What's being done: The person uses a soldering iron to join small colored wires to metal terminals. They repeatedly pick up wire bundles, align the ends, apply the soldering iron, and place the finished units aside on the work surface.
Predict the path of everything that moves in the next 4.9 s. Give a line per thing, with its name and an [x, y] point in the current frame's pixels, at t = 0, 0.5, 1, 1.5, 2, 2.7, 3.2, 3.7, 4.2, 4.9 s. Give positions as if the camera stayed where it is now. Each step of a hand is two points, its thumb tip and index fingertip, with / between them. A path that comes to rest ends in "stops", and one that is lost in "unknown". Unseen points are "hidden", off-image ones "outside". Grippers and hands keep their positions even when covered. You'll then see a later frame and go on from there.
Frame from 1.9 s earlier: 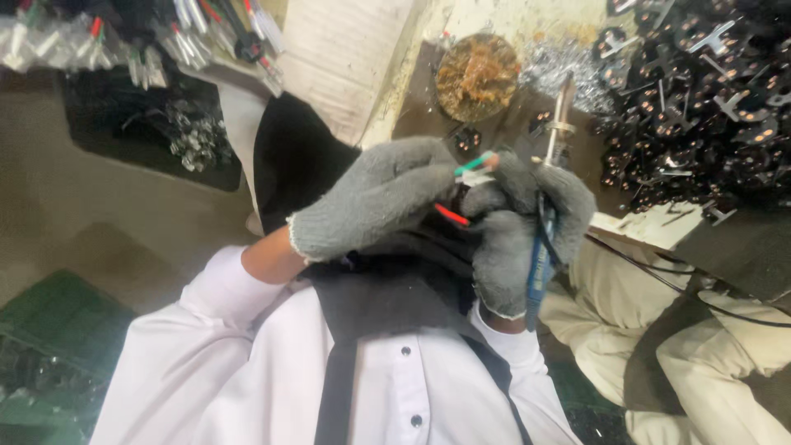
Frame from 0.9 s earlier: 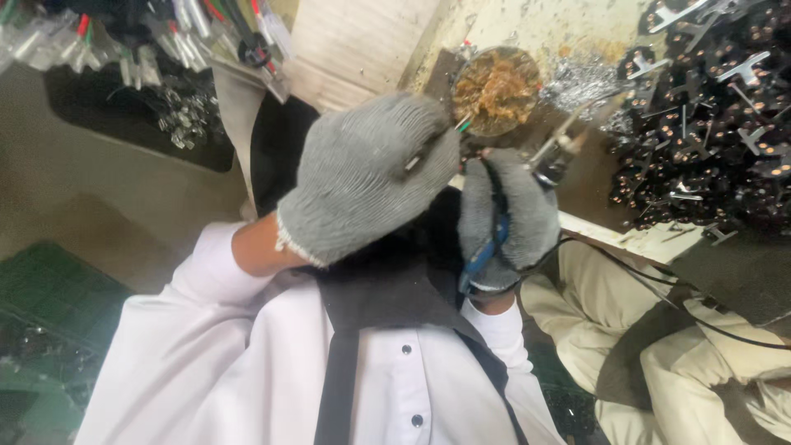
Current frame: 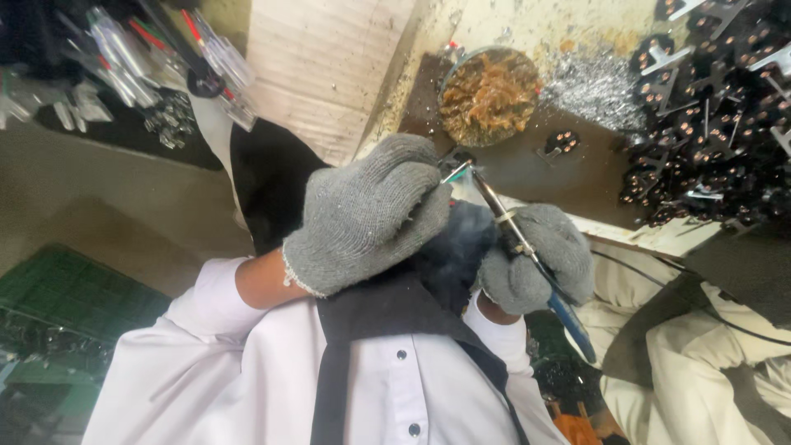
blue-handled soldering iron: [531, 257] [525, 255] [537, 249] [542, 252] [511, 256] [509, 257] [631, 230] [591, 221] [550, 245] [547, 252]
black cable with colored wires: [446, 183] [451, 178] [452, 177] [452, 179] [452, 179] [453, 176] stops
left hand: [449, 191]/[437, 174] [445, 189]/[435, 171] [454, 187]/[438, 174] [457, 189]/[443, 178] [454, 184]/[440, 175] [452, 185]/[436, 177] [453, 176]/[438, 175] stops
right hand: [517, 250]/[521, 230] [511, 240]/[520, 229] [523, 240]/[526, 215] [534, 250]/[530, 219] [511, 251]/[522, 231] [514, 227]/[516, 220] [602, 209]/[628, 185] [561, 206]/[614, 191] [560, 234]/[562, 205] [539, 247]/[542, 217]

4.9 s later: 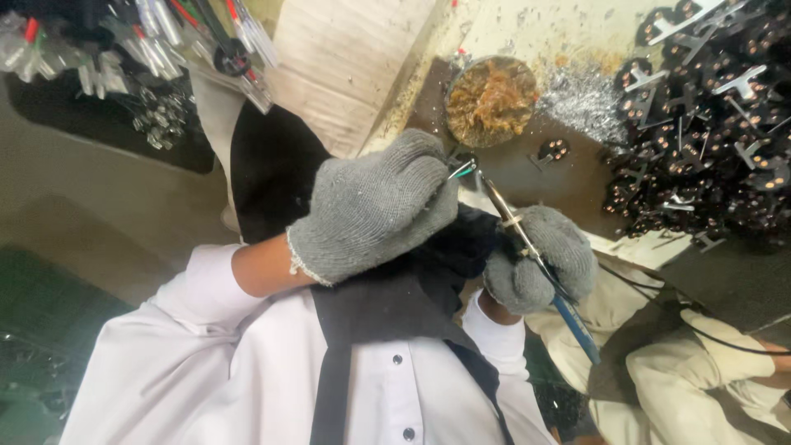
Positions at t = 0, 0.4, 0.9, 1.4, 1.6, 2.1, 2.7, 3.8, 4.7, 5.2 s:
blue-handled soldering iron: [535, 257] [549, 258] [588, 231] [597, 230] [543, 239] [526, 238] [566, 220] [520, 214] [499, 266] [491, 268]
black cable with colored wires: [455, 174] [455, 174] [456, 176] [457, 173] [451, 182] [458, 224] [441, 154] [445, 172] stops
round black terminal piece: [463, 162] [463, 162] [463, 162] [463, 162] [464, 172] [466, 214] [449, 163] [454, 170] stops
left hand: [452, 180]/[438, 176] [455, 183]/[439, 177] [454, 179]/[439, 176] [450, 180]/[433, 179] [446, 197]/[430, 168] [453, 234]/[447, 217] [445, 166]/[429, 153] [445, 191]/[434, 175] [450, 195]/[434, 189] [456, 192]/[437, 182]
right hand: [529, 251]/[531, 225] [544, 257]/[549, 223] [557, 225]/[554, 181] [535, 241]/[546, 209] [515, 226]/[551, 211] [485, 231]/[537, 225] [513, 188]/[524, 185] [471, 187]/[489, 184] [486, 236]/[492, 227] [481, 241]/[486, 241]

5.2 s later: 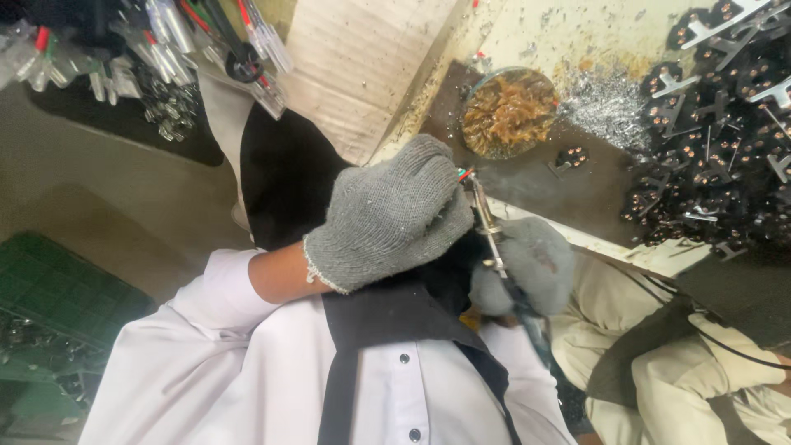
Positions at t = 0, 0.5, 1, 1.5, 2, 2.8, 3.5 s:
blue-handled soldering iron: [502, 272] [571, 267] [533, 263] [533, 262] [471, 268] [532, 219] [609, 274]
black cable with colored wires: [461, 178] [466, 176] [463, 178] [463, 176] [464, 177] [441, 168] [448, 162]
round black terminal piece: [467, 176] [470, 173] [470, 176] [468, 173] [469, 174] [448, 167] [455, 161]
round black terminal piece: [572, 157] [572, 157] [572, 157] [572, 157] [572, 157] [499, 179] [491, 173]
left hand: [469, 197]/[450, 186] [470, 191]/[453, 183] [464, 199]/[445, 193] [467, 199]/[449, 190] [471, 195]/[453, 185] [445, 185]/[430, 178] [446, 178]/[436, 168]
right hand: [493, 244]/[497, 244] [540, 248]/[546, 244] [504, 241]/[524, 223] [497, 241]/[496, 225] [465, 248]/[470, 250] [496, 186]/[528, 173] [568, 229]/[626, 254]

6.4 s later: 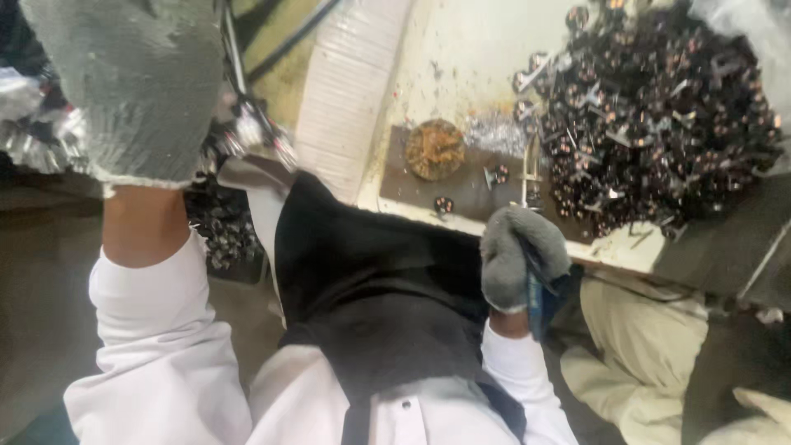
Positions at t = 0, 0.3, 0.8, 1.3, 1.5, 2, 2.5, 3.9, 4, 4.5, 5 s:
blue-handled soldering iron: [531, 229] [517, 256] [512, 245] [510, 238] [504, 245] [509, 242] [509, 237] [516, 270] [515, 271] [491, 280] [491, 278]
black cable with colored wires: hidden [460, 256] [441, 263] [447, 243] [445, 246] [432, 242] [442, 269] [424, 225] [427, 222] stops
left hand: [188, 16]/outside [413, 275]/[428, 254] [423, 268]/[424, 252] [431, 254]/[435, 239] [428, 260]/[430, 244] [435, 255]/[432, 244] [435, 254]/[439, 251] [423, 224]/[414, 210] [426, 225]/[417, 212] [429, 224]/[418, 214] [433, 221]/[418, 216]
right hand: [510, 220]/[527, 205] [505, 255]/[549, 215] [486, 246]/[525, 224] [467, 245]/[511, 222] [455, 251]/[498, 227] [457, 251]/[503, 236] [458, 264]/[507, 237] [506, 270]/[501, 244] [503, 274]/[500, 250] [474, 281]/[481, 263] [481, 270]/[487, 259]

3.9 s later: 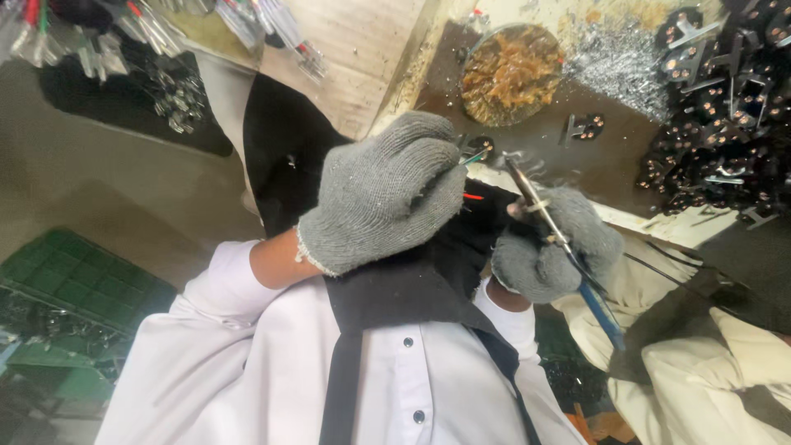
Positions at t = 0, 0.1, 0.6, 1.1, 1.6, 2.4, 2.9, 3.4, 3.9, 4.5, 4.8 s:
blue-handled soldering iron: [565, 247] [562, 247] [526, 245] [527, 244] [543, 239] [520, 247] [541, 239] [537, 236] [545, 234] [677, 237] [614, 203]
black cable with colored wires: [462, 176] [467, 173] [468, 171] [469, 164] [471, 160] stops
left hand: [460, 172]/[452, 151] [464, 175]/[457, 156] [469, 173]/[457, 159] [475, 169]/[456, 160] [473, 173]/[455, 163] [479, 169]/[458, 161] [474, 172]/[458, 159] [473, 171]/[456, 159] [476, 164]/[454, 156] stops
right hand: [553, 247]/[553, 206] [546, 250]/[548, 211] [505, 243]/[517, 218] [518, 233]/[527, 216] [515, 222]/[527, 206] [518, 229]/[528, 207] [515, 221]/[517, 206] [499, 213]/[511, 197] [527, 224]/[536, 199] [677, 282]/[649, 245] [616, 199]/[578, 182]

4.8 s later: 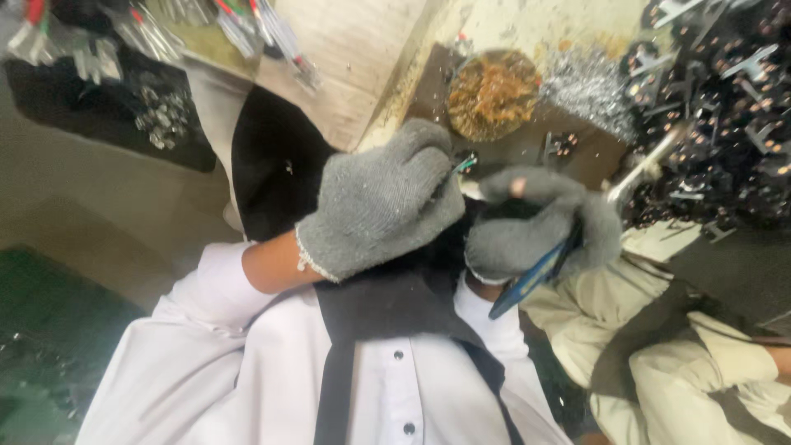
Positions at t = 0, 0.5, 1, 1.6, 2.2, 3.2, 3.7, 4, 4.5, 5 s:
blue-handled soldering iron: [587, 220] [538, 215] [606, 257] [571, 229] [547, 228] [525, 214] [533, 208] [528, 210] [530, 211] [523, 208]
black cable with colored wires: [457, 171] [455, 173] [457, 172] [455, 205] [466, 217] [442, 178] [454, 179] [463, 174] [449, 164] [442, 170]
round black terminal piece: [466, 161] [466, 161] [466, 161] [466, 161] [471, 209] [468, 181] [476, 185] [474, 189] [454, 172] [448, 167]
left hand: [455, 177]/[438, 176] [459, 186]/[444, 172] [456, 175]/[439, 174] [450, 223]/[443, 202] [460, 233]/[455, 216] [441, 184]/[430, 169] [450, 191]/[439, 172] [448, 179]/[445, 169] [441, 178]/[437, 158] [439, 191]/[427, 172]
right hand: [588, 216]/[553, 201] [488, 200]/[488, 194] [543, 228]/[562, 221] [493, 214]/[531, 209] [501, 217]/[540, 213] [432, 186]/[476, 168] [450, 177]/[492, 160] [458, 184]/[490, 160] [446, 180]/[473, 164] [471, 169]/[477, 165]

